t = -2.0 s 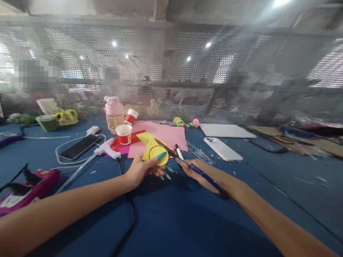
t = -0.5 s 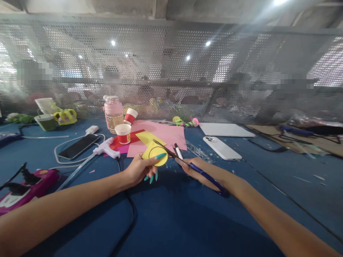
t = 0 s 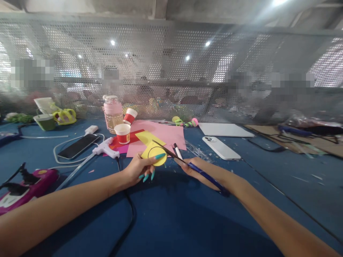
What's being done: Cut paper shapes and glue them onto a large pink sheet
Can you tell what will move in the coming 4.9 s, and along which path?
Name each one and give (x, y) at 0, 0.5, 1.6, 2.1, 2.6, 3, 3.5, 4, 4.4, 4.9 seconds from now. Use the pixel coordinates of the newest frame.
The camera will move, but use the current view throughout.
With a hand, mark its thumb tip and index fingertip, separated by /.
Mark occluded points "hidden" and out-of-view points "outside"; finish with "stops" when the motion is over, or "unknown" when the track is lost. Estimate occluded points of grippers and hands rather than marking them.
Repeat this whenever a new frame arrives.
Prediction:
left hand: (162, 157)/(157, 163) (161, 155)/(159, 156) (163, 161)/(159, 163) (163, 160)/(159, 162) (162, 157)/(160, 160) (162, 159)/(158, 163) (163, 157)/(158, 162) (161, 155)/(159, 154) (164, 157)/(159, 160) (164, 159)/(158, 163)

